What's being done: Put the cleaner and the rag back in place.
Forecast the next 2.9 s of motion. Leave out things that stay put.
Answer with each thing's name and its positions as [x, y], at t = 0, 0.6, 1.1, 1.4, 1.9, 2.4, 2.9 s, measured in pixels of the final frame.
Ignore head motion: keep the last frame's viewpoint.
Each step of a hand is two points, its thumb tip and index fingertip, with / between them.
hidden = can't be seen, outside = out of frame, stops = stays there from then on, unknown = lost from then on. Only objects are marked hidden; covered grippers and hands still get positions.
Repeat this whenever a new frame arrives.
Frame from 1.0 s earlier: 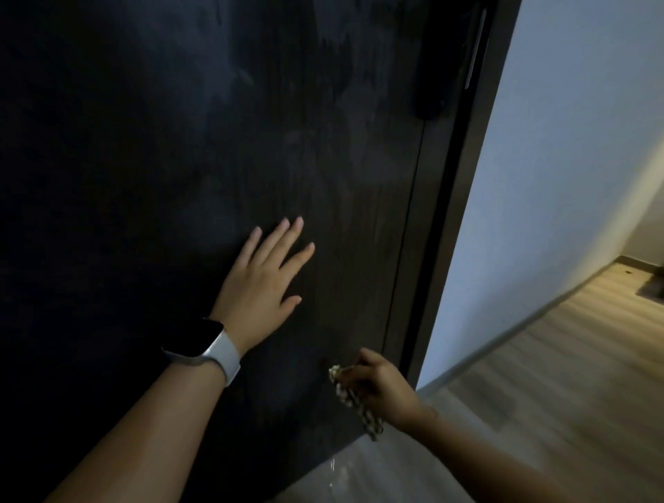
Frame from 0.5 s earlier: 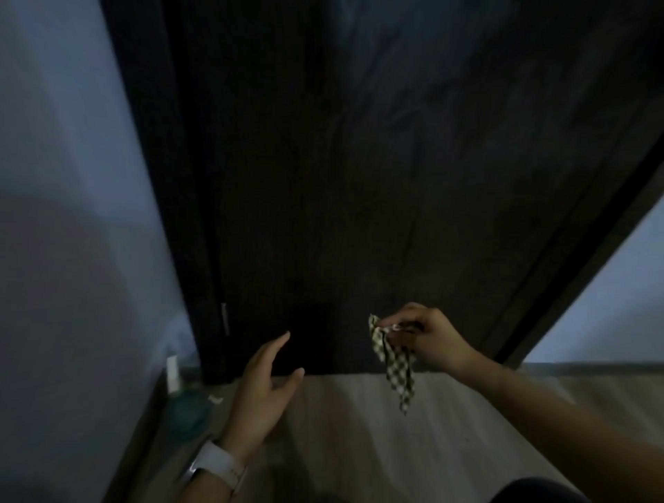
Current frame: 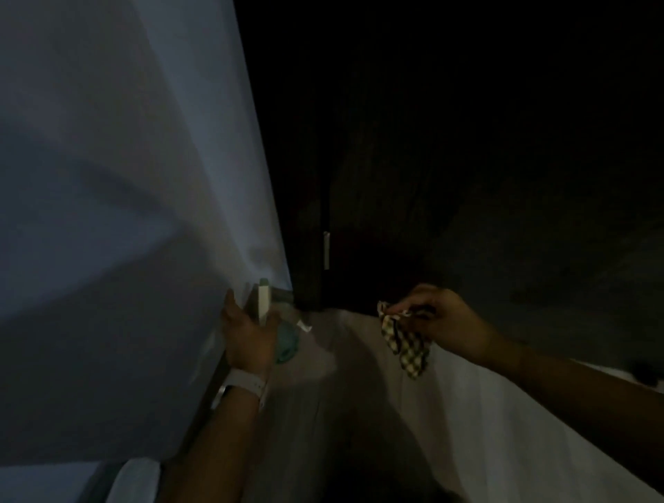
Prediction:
checkered rag: [406, 342] [394, 328] hidden hidden hidden hidden hidden
teal spray bottle with white nozzle: [280, 334] [298, 363] outside hidden hidden hidden hidden
left hand: [276, 310]/[234, 294] [275, 335]/[268, 329] unknown
right hand: [404, 322]/[390, 314] [397, 311]/[379, 301] unknown

